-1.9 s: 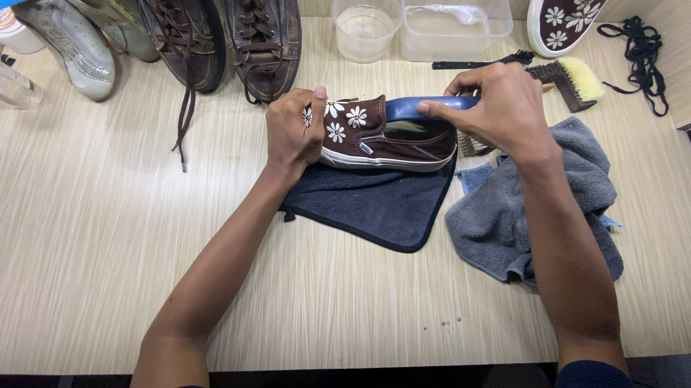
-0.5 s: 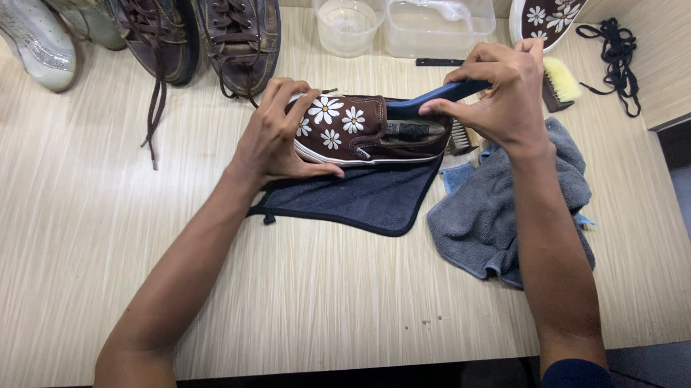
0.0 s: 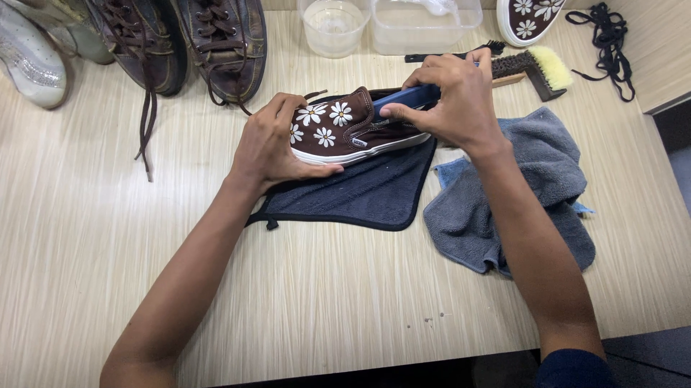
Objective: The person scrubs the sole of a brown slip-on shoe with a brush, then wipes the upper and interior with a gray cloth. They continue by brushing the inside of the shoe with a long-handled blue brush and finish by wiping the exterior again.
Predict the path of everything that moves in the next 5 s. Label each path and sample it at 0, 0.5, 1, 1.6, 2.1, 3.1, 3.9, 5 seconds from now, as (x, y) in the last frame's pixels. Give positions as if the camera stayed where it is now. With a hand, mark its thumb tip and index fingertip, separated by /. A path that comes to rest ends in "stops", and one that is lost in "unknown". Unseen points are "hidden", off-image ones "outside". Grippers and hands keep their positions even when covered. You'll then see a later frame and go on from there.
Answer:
brown slip-on shoe with white daisies: (356, 127) (362, 124) (365, 128) stops
long-handled blue brush: (416, 98) (437, 86) (426, 95) (419, 105) (437, 106) (448, 88) (448, 95) (438, 100)
left hand: (344, 173)/(307, 104) (351, 178)/(319, 96) (352, 178)/(324, 104) (357, 179)/(327, 106) (358, 180)/(328, 107) stops
right hand: (381, 114)/(411, 94) (407, 102)/(432, 83) (385, 111)/(422, 90) (428, 61)/(442, 75) (439, 81)/(453, 98) (463, 99)/(442, 82) (468, 109)/(444, 93) (471, 111)/(432, 99)

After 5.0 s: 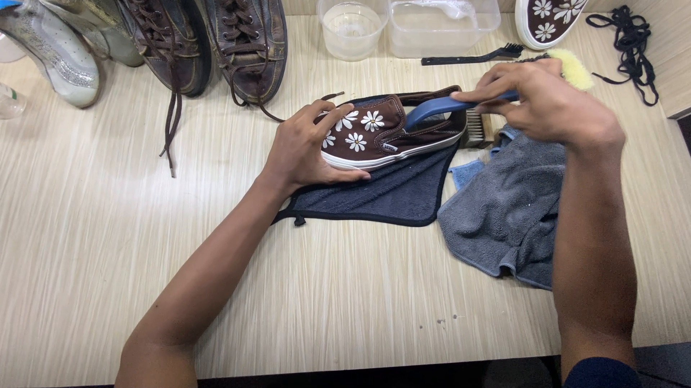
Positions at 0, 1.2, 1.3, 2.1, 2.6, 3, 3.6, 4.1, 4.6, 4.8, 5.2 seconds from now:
long-handled blue brush: (456, 102) (448, 100) (462, 96) (438, 101) (457, 102) (451, 107) (465, 111) (457, 121) (447, 122) (450, 119) (450, 126)
right hand: (490, 114)/(450, 102) (483, 112)/(443, 97) (491, 109)/(454, 96) (464, 109)/(441, 104) (489, 113)/(442, 102) (488, 118)/(436, 105) (518, 119)/(453, 111) (501, 125)/(445, 117) (486, 128)/(437, 118) (502, 125)/(444, 117) (485, 130)/(440, 119)

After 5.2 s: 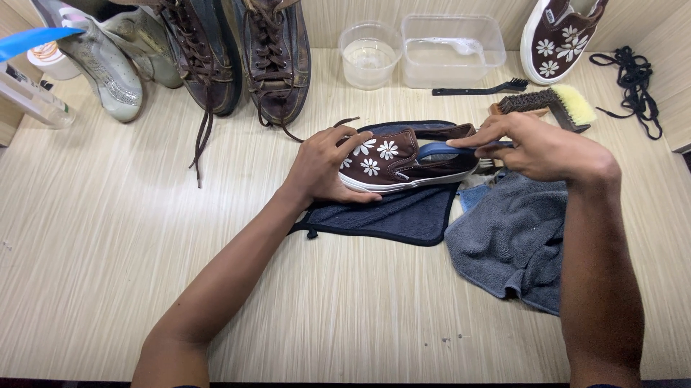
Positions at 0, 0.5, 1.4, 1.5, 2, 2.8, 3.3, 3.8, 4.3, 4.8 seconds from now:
brown slip-on shoe with white daisies: (401, 160) (402, 156) (397, 154) (398, 155) (397, 152) (399, 149) (398, 150) (395, 151) (398, 150) (419, 154)
long-handled blue brush: (458, 148) (467, 124) (458, 126) (464, 124) (466, 120) (467, 120) (448, 133) (438, 136) (446, 135) (461, 137)
left hand: (381, 199)/(370, 135) (381, 198)/(371, 133) (377, 196)/(370, 132) (378, 195)/(370, 132) (380, 195)/(368, 131) (380, 193)/(368, 128) (381, 197)/(367, 128) (381, 197)/(367, 128) (382, 193)/(365, 130) (404, 198)/(376, 136)
right hand: (490, 152)/(448, 142) (474, 135)/(458, 115) (437, 128)/(457, 122) (441, 129)/(461, 119) (452, 133)/(466, 116) (456, 127)/(469, 115) (439, 134)/(450, 121) (422, 144)/(437, 128) (420, 137)/(442, 130) (460, 111)/(474, 133)

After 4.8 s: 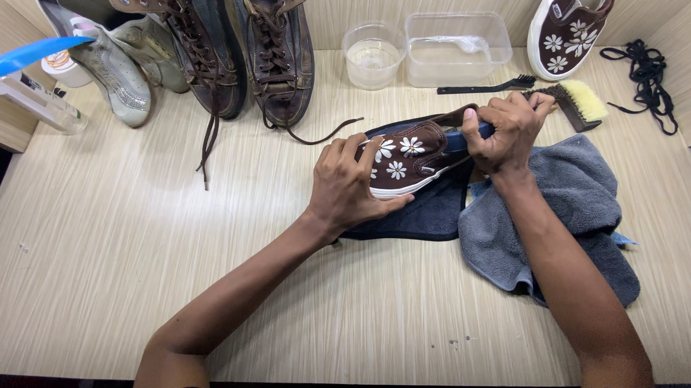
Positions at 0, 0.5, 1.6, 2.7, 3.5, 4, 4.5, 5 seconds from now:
brown slip-on shoe with white daisies: (423, 155) (411, 159) (421, 156) (423, 135) (395, 152) (398, 155) stops
long-handled blue brush: (466, 137) (457, 141) (465, 146) (474, 126) (457, 115) (448, 128) (453, 125) (467, 120)
dark navy square cloth: (408, 196) (408, 196) (395, 185) (371, 164) (378, 159) stops
left hand: (409, 200)/(379, 138) (398, 203)/(376, 142) (338, 149)/(353, 111) (439, 259)/(454, 214) (394, 191)/(365, 132) (393, 201)/(368, 134) (395, 200)/(372, 135) (396, 199)/(375, 134)
right hand: (465, 111)/(480, 132) (463, 112)/(474, 130) (475, 115)/(485, 135) (499, 97)/(494, 118) (440, 90)/(459, 101) (432, 102)/(452, 113) (440, 101)/(455, 108) (459, 143)/(447, 112)

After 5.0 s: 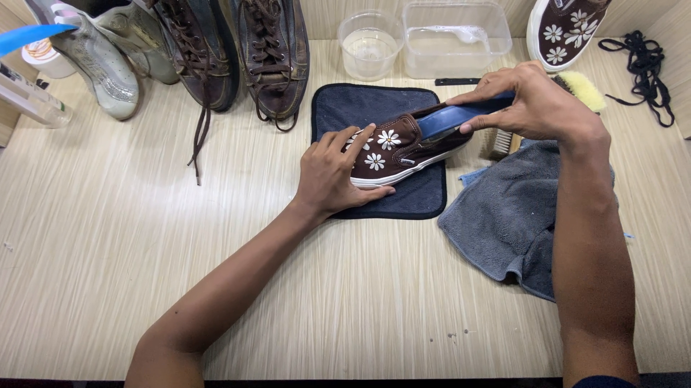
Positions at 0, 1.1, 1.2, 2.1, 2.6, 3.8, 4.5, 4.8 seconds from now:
long-handled blue brush: (470, 111) (449, 112) (456, 113) (480, 114) (465, 116) (469, 86) (480, 85) (464, 91)
left hand: (396, 192)/(374, 126) (397, 194)/(383, 125) (398, 194)/(385, 127) (396, 195)/(387, 130) (400, 196)/(389, 129) (402, 192)/(381, 128) stops
right hand: (461, 135)/(448, 103) (442, 126)/(429, 105) (450, 126)/(435, 104) (482, 134)/(465, 109) (455, 133)/(440, 109) (479, 56)/(468, 78) (491, 58)/(476, 82) (478, 71)/(469, 95)

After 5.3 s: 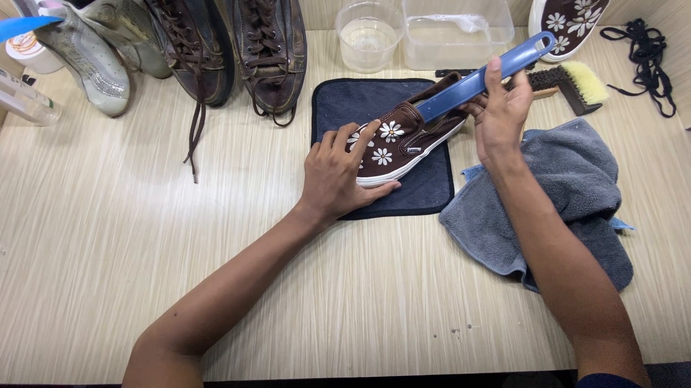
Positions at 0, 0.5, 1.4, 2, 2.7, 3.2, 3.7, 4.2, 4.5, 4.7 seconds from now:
long-handled blue brush: (475, 83) (470, 85) (466, 74) (476, 80) (471, 80) (479, 77) (464, 83) (462, 78) (465, 83) (467, 76)
right hand: (485, 65)/(486, 65) (447, 86)/(450, 92) (441, 92)/(459, 85) (452, 86)/(448, 89) (451, 89)/(447, 92) (442, 92)/(443, 102) (420, 107)/(427, 115) (432, 102)/(433, 108) (425, 110)/(424, 114) (440, 98)/(433, 104)

